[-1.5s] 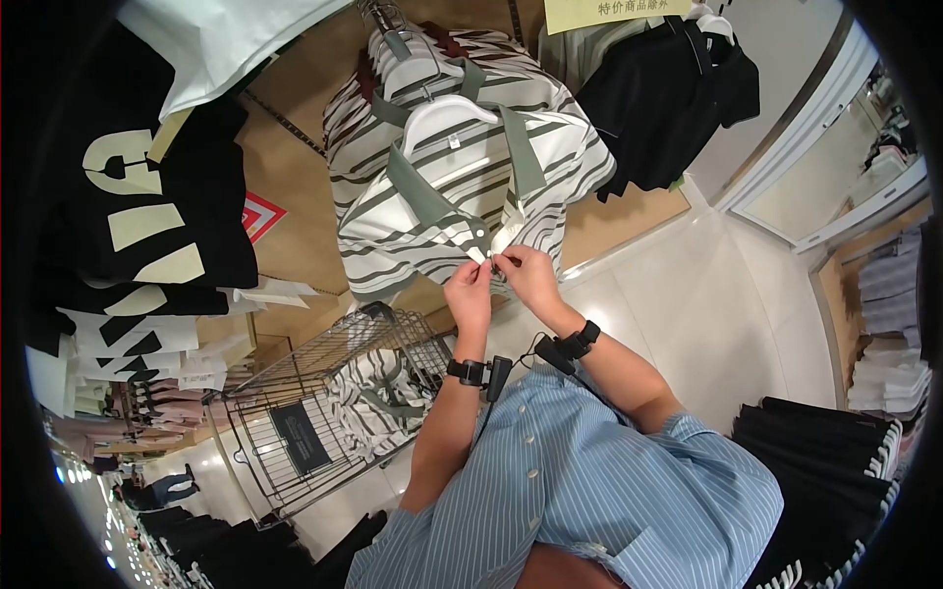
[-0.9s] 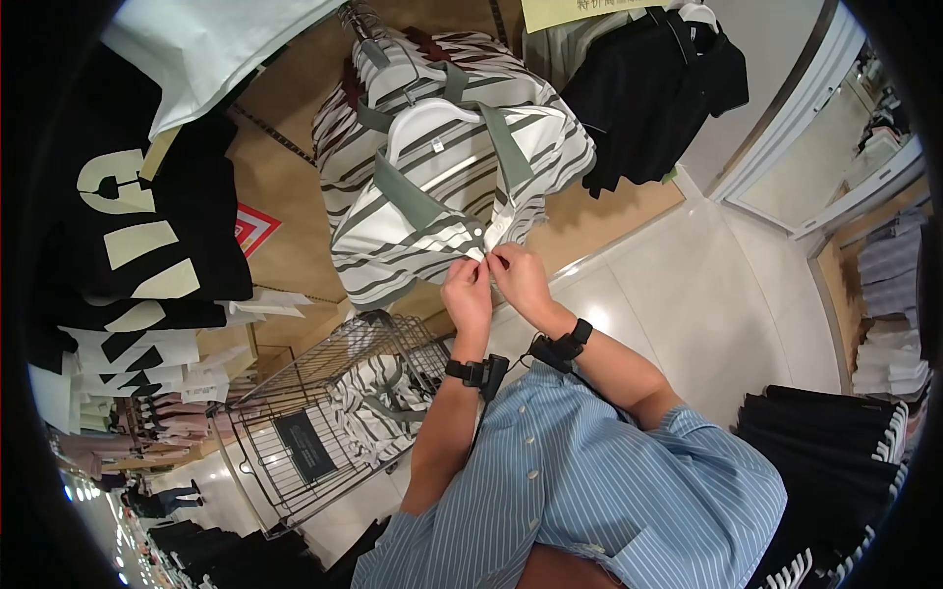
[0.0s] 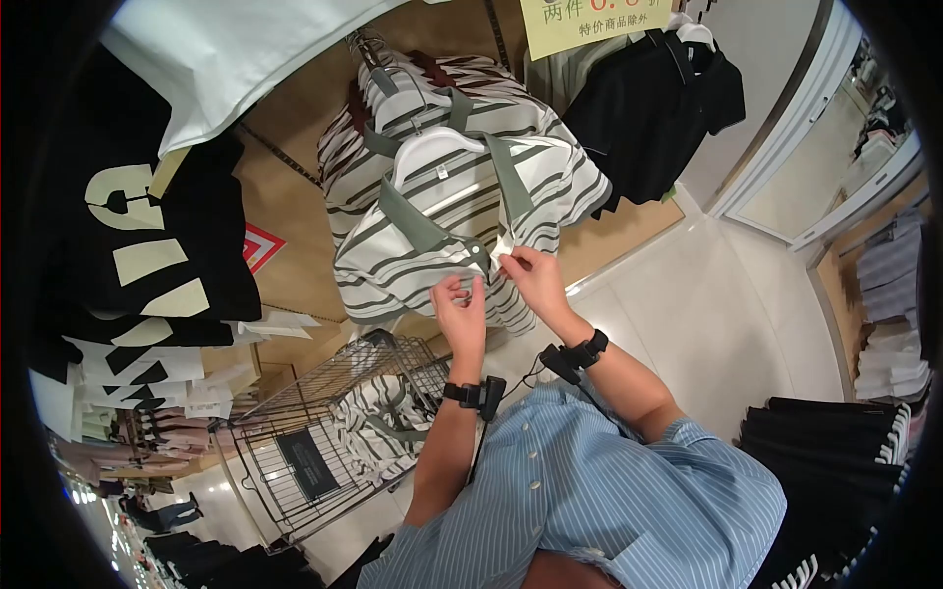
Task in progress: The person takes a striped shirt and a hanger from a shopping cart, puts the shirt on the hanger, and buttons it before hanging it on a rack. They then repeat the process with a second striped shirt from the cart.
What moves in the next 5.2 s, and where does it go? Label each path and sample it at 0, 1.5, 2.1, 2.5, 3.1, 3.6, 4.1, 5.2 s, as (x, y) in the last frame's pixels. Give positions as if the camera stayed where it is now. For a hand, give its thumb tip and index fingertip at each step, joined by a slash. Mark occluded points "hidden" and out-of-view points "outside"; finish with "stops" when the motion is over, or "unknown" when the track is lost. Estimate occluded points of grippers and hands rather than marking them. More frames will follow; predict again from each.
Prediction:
white striped polo shirt with green collar: (454, 228) (457, 231) (454, 229) (462, 235) (467, 249) (462, 251) (442, 238) (433, 192)
left hand: (478, 277)/(460, 276) (481, 264)/(479, 261) (454, 258)/(445, 253) (446, 223)/(444, 219) (459, 233)/(460, 223) (458, 234)/(458, 228) (472, 295)/(468, 272) (436, 398)/(434, 392)
right hand: (503, 258)/(503, 262) (490, 262)/(491, 260) (515, 230)/(502, 221) (493, 238)/(489, 228) (477, 231)/(477, 218) (477, 235)/(474, 225) (480, 165)/(484, 125) (460, 110)/(468, 86)

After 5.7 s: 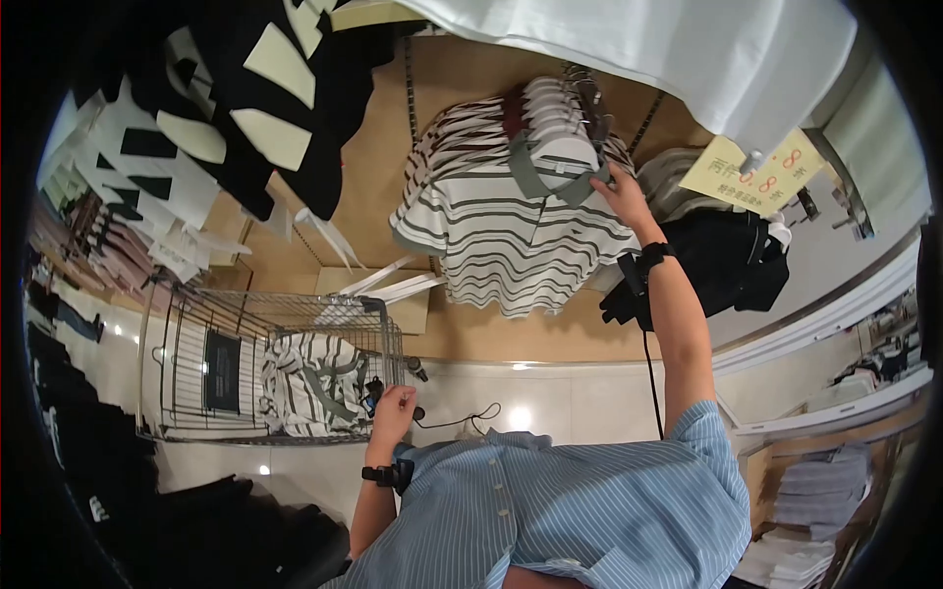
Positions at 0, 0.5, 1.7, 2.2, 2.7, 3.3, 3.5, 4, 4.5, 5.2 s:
white striped polo shirt with green collar: (321, 384) (321, 384) (321, 384) (303, 372) (310, 377) (271, 368) (206, 354) (233, 355) (252, 361) (249, 360)
white plastic hanger: (395, 284) (395, 284) (395, 284) (395, 284) (395, 284) (395, 284) (395, 284) (395, 284) (395, 284) (356, 285)
left hand: (413, 396)/(413, 392) (352, 426)/(350, 420) (306, 414)/(305, 404) (324, 389)/(324, 393) (335, 405)/(331, 410) (269, 370)/(274, 360) (232, 398)/(243, 381) (232, 371)/(230, 349) (238, 383)/(234, 372) (250, 381)/(248, 377)
right hand: (592, 182)/(603, 169) (510, 323)/(521, 303) (392, 388)/(406, 356) (393, 394)/(404, 361) (382, 389)/(394, 360) (395, 390)/(404, 359) (396, 388)/(405, 358) (298, 379)/(287, 374) (328, 322)/(329, 302) (304, 269)/(308, 266)

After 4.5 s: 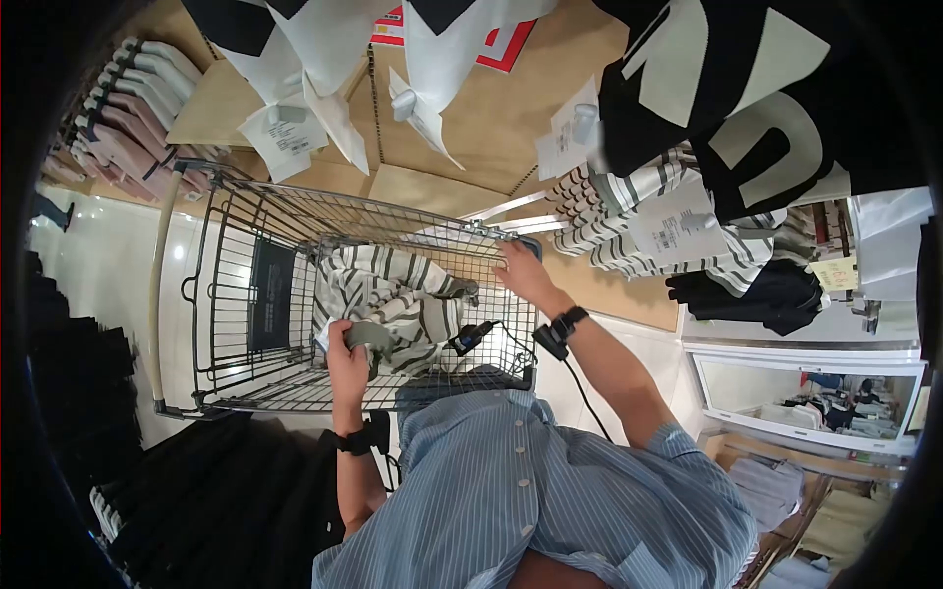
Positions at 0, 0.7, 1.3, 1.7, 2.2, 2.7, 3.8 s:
white striped polo shirt with green collar: (398, 317) (393, 315) (404, 312) (411, 314) (407, 326) (453, 341) (425, 316)
white plastic hanger: (508, 228) (485, 212) (460, 299) (474, 310) (485, 286) (508, 274) (561, 296)
left hand: (361, 344)/(355, 328) (384, 342)/(378, 334) (457, 330)/(458, 278) (485, 335)/(492, 310) (483, 337)/(478, 290) (408, 337)/(411, 308) (511, 338)/(495, 307)
right hand: (496, 268)/(497, 242) (489, 199)/(491, 195) (526, 338)/(534, 328) (523, 389)/(527, 349) (510, 344)/(515, 300) (530, 336)/(530, 291) (531, 339)/(548, 288)

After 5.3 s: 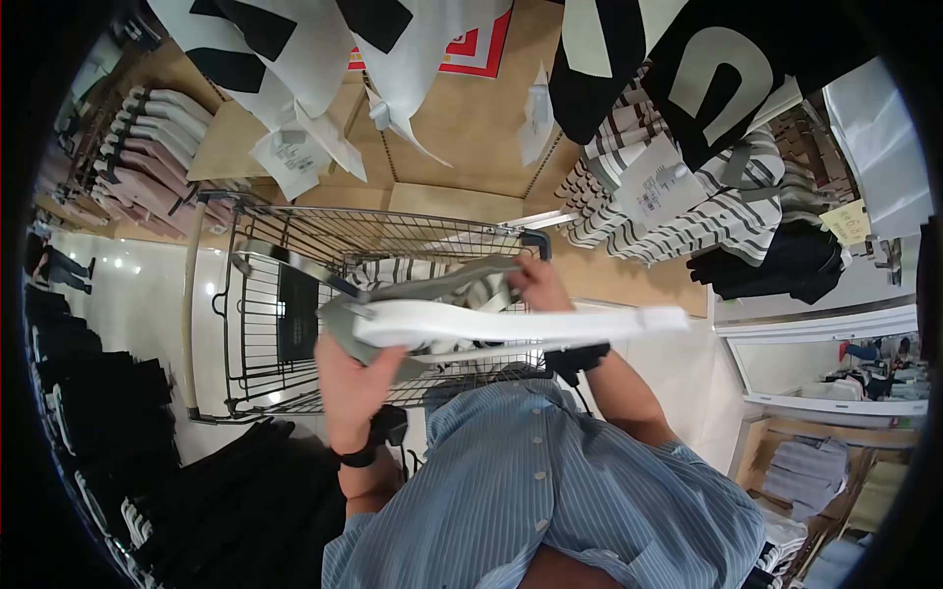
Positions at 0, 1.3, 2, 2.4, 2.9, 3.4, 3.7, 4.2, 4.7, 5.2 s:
white striped polo shirt with green collar: (435, 294) (445, 339) (718, 212) (829, 276) (764, 313) (730, 261) (733, 248) (740, 236) (741, 240) (730, 246)
white plastic hanger: (442, 321) (409, 324) hidden (879, 239) (835, 253) (779, 196) (753, 187) stops
left hand: (402, 337)/(381, 311) (397, 335)/(364, 298) (377, 299)/(265, 281) (583, 317)/(575, 294) (637, 315)/(644, 303) (601, 305)/(598, 292) (596, 305)/(588, 294) (666, 279)/(642, 263) (731, 235)/(724, 235) (701, 258)/(688, 248)
right hand: (505, 278)/(506, 268) (539, 340)/(540, 320) unknown

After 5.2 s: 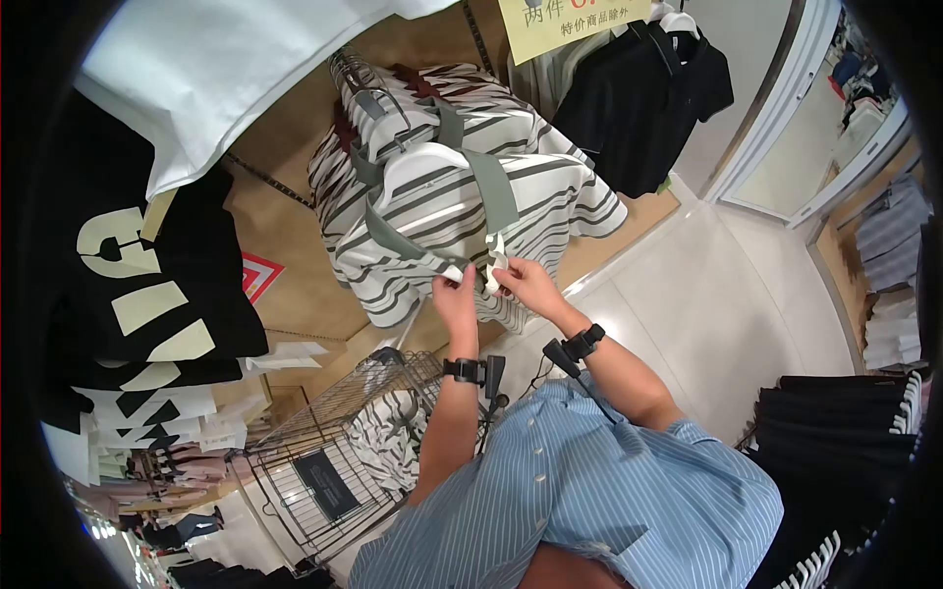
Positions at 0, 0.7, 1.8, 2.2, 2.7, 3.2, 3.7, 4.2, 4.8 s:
white striped polo shirt with green collar: (464, 236) (466, 242) (459, 253) (458, 250) (464, 240) (469, 248) (467, 250) (467, 250) (453, 257)
left hand: (470, 266)/(455, 268) (487, 287)/(487, 289) (489, 292)/(486, 296) (481, 263)/(453, 271) (472, 265)/(471, 271) (481, 272)/(481, 273) (488, 272)/(484, 274) (487, 267)/(482, 266) (462, 266)/(454, 263)
right hand: (495, 270)/(493, 275) (500, 278)/(504, 282) (498, 267)/(501, 264) (505, 261)/(506, 260) (500, 262)/(501, 260) (494, 267)/(496, 261) (496, 268)/(497, 263) (496, 263)/(498, 260) (506, 231)/(491, 225)

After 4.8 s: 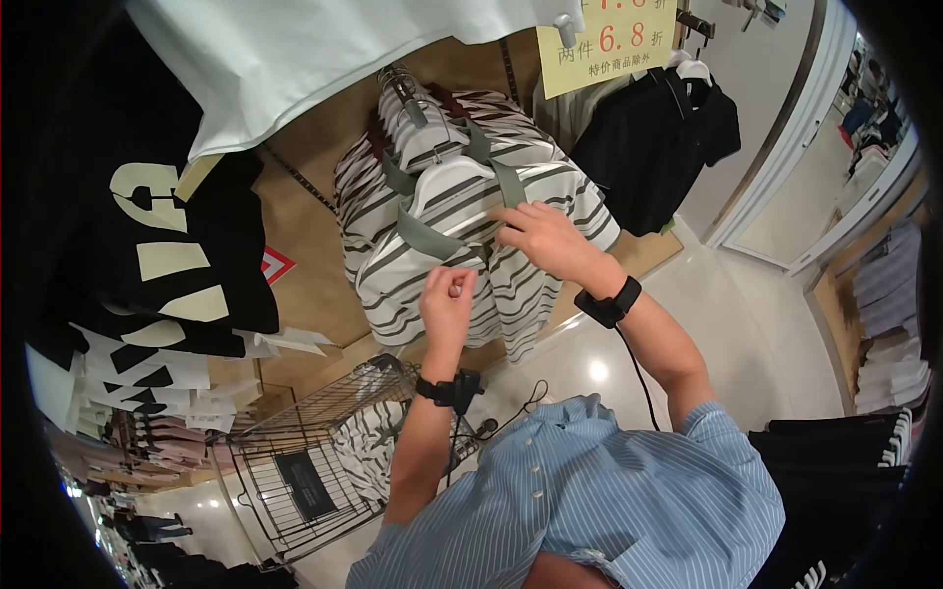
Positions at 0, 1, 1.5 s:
left hand: (476, 274)/(469, 271) (479, 249)/(480, 244) (484, 252)/(483, 249)
right hand: (521, 245)/(508, 238) (500, 252)/(502, 241) (498, 250)/(499, 236)

